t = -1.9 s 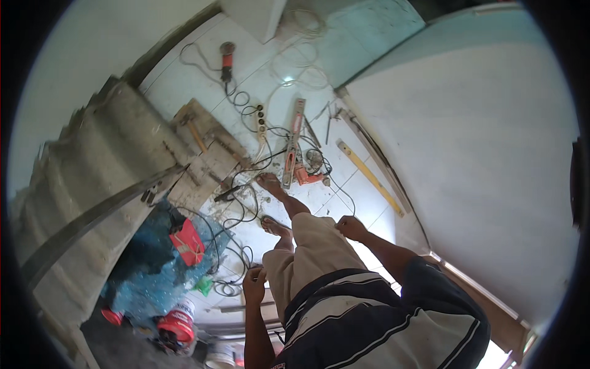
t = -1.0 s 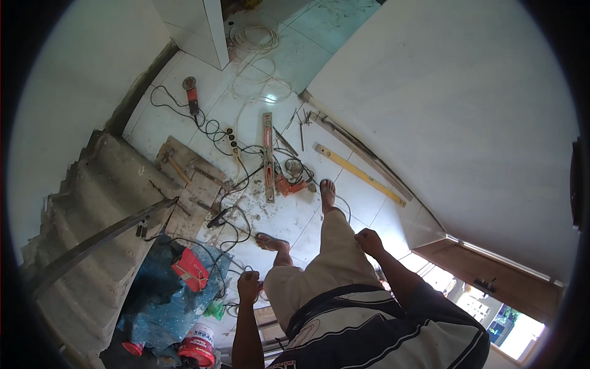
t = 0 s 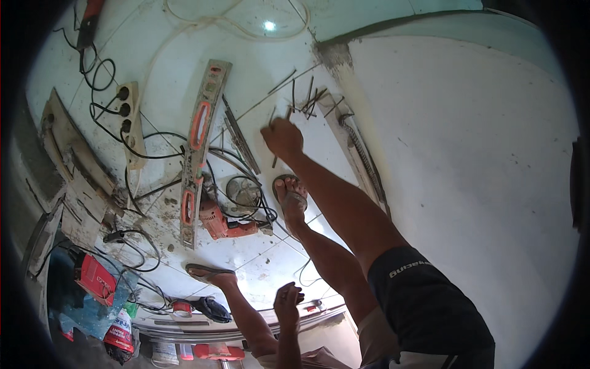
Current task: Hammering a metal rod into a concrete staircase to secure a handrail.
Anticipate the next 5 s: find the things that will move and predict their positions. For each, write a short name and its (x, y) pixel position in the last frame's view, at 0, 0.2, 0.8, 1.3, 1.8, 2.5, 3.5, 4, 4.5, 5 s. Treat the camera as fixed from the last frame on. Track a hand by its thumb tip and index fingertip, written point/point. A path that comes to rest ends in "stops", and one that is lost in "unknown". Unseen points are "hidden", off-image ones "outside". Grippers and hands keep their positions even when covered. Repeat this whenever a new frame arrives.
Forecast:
claw hammer with dark handle: (90, 175) (90, 175) (90, 175) (90, 175) (90, 175) (90, 175) (76, 198) hidden hidden hidden
short rusty metal rod: hidden hidden hidden (246, 244) (231, 275) (210, 310) (203, 298) (122, 289) (35, 254) hidden
dark metal rod with bent tip: (272, 116) (266, 175) (259, 248) (247, 255) (240, 285) (234, 320) hidden hidden hidden hidden
left hand: (293, 287)/(294, 283) (264, 257)/(263, 251) (266, 242)/(267, 239) (252, 249)/(254, 248) (237, 285)/(241, 280) (215, 316)/(218, 309) (210, 304)/(212, 299) outside unknown
right hand: (264, 130)/(272, 131) (264, 195)/(270, 190) (283, 120)/(285, 117) (244, 233)/(248, 233) (230, 217)/(237, 212) (213, 266)/(219, 258) (114, 218)/(124, 210) outside/(324, 365) unknown

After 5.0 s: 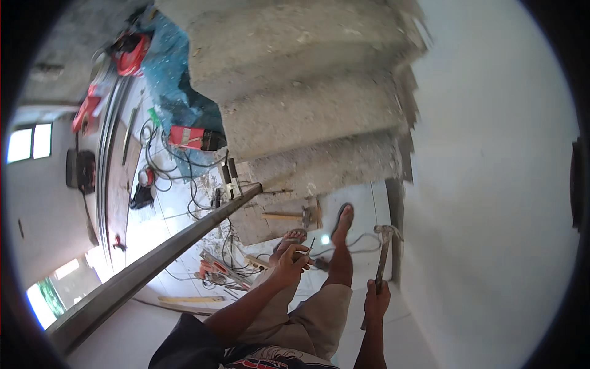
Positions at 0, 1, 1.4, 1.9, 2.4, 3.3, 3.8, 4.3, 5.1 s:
claw hammer with dark handle: (382, 263) (331, 154) (309, 163) (306, 165) (282, 168) (279, 173) (284, 166) (340, 154) (335, 157)
short rusty metal rod: (310, 247) (272, 191) (262, 175) (261, 176) (261, 175) (260, 173) (261, 174) (303, 162) (305, 163)
left hand: (305, 258)/(307, 251) (279, 169)/(276, 166) (264, 175)/(262, 175) (262, 177)/(260, 177) (262, 176)/(259, 175) (262, 174)/(260, 172) (263, 174)/(261, 173) (302, 168)/(298, 166) (309, 176)/(302, 168)
right hand: (372, 282)/(373, 289) (336, 173)/(339, 169) (325, 176)/(325, 170) (324, 176)/(318, 165) (307, 178)/(295, 170) (300, 179)/(288, 170) (306, 179)/(296, 170) (350, 172)/(346, 161) (347, 171)/(342, 160)

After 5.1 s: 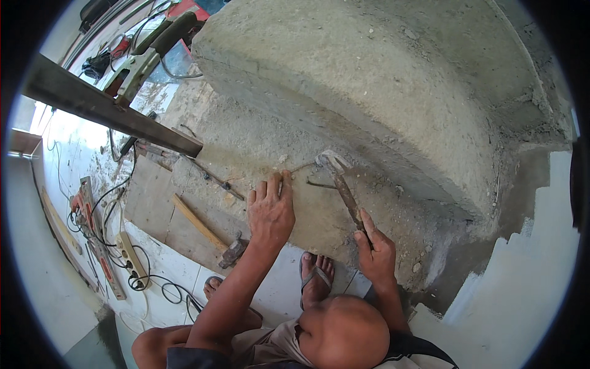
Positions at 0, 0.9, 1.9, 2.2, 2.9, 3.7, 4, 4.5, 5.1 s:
claw hammer with dark handle: (348, 198) (398, 192) (348, 193) (357, 195) (335, 199) (368, 195) (370, 189) (323, 194) (307, 188)
short rusty metal rod: (299, 169) (303, 168) (304, 169) (301, 168) (291, 169) hidden hidden (216, 137) (215, 145)
left hand: (287, 195)/(287, 174) (289, 198)/(289, 174) (288, 195)/(285, 172) (251, 170)/(250, 155) (281, 193)/(283, 171) (311, 168)/(308, 164) (262, 140)/(257, 142) (211, 132)/(208, 128) (211, 143)/(211, 139)
right hand: (358, 234)/(365, 211) (378, 243)/(394, 217) (351, 233)/(360, 208) (363, 234)/(373, 210) (348, 236)/(357, 213) (365, 231)/(373, 211) (371, 229)/(377, 207) (340, 234)/(344, 210) (330, 227)/(332, 200)

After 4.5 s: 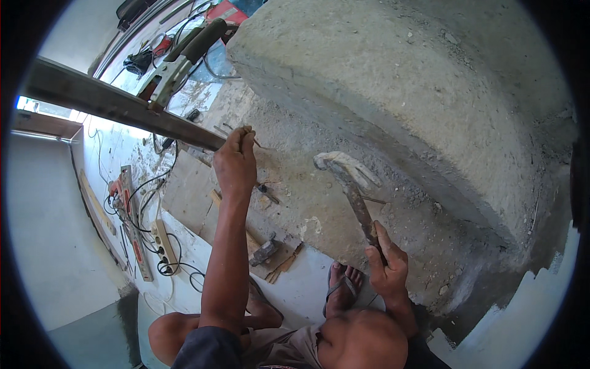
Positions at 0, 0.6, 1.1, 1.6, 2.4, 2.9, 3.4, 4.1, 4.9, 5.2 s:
claw hammer with dark handle: (358, 205) (341, 198) (301, 160) (262, 138) (301, 156) (344, 174) (317, 182) (281, 161) (298, 136) (287, 143)
short rusty metal rod: (254, 140) (253, 148) (252, 145) (249, 144) (267, 151) (254, 147) stops
left hand: (250, 135)/(247, 130) (250, 145)/(250, 142) (252, 145)/(250, 142) (251, 145)/(249, 142) (269, 160)/(269, 151) (258, 154)/(258, 148) (255, 151)/(256, 149) (258, 149)/(259, 143) stops
right hand: (369, 248)/(377, 223) (359, 241)/(365, 213) (334, 223)/(335, 182) (314, 214)/(298, 165) (334, 222)/(332, 181) (362, 228)/(372, 194) (345, 235)/(347, 202) (331, 219)/(319, 180) (328, 223)/(329, 176) (327, 218)/(315, 170)

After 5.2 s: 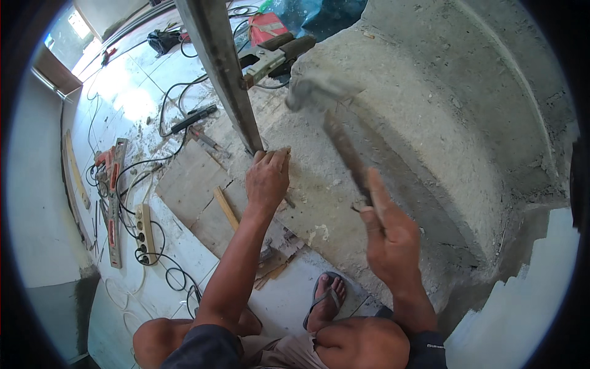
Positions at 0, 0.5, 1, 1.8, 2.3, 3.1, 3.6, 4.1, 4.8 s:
claw hammer with dark handle: (347, 152) (339, 153) (344, 152) (353, 154) (362, 147) (387, 132) (372, 139) (362, 128) (462, 88)
left hand: (289, 159)/(288, 153) (292, 155)/(286, 154) (293, 156)/(287, 155) (294, 154)/(288, 154) (297, 154)/(290, 153) (288, 157)/(285, 155) (208, 130)/(216, 130) (193, 131)/(201, 130) (213, 158)/(216, 159)
right hand: (362, 216)/(369, 175) (359, 215)/(369, 174) (362, 208)/(371, 166) (366, 211)/(379, 171) (373, 208)/(390, 166) (385, 212)/(401, 168) (376, 211)/(387, 169) (385, 191)/(395, 147) (452, 176)/(461, 129)

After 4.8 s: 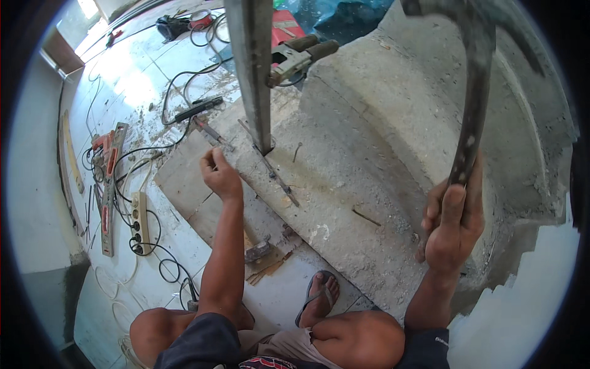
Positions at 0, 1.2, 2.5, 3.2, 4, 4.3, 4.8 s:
claw hammer with dark handle: (474, 111) (399, 188) hidden hidden hidden (394, 247) (382, 252)
short rusty metal rod: (297, 152) (318, 167) (107, 222) (110, 237) hidden hidden hidden
short thin metal rod: hidden hidden (83, 235) (83, 237) (102, 213) (126, 188) (314, 160)
left hand: (218, 149)/(220, 151) (312, 180)/(312, 171) (103, 224)/(103, 224) (84, 232)/(82, 229) (97, 209)/(97, 206) (135, 196)/(133, 190) (295, 167)/(298, 163)
right hand: (457, 189)/(468, 146) (394, 224)/(403, 204) (438, 239)/(446, 245) (427, 239)/(437, 241) (433, 264)/(442, 254) (395, 275)/(406, 260) (381, 284)/(391, 265)

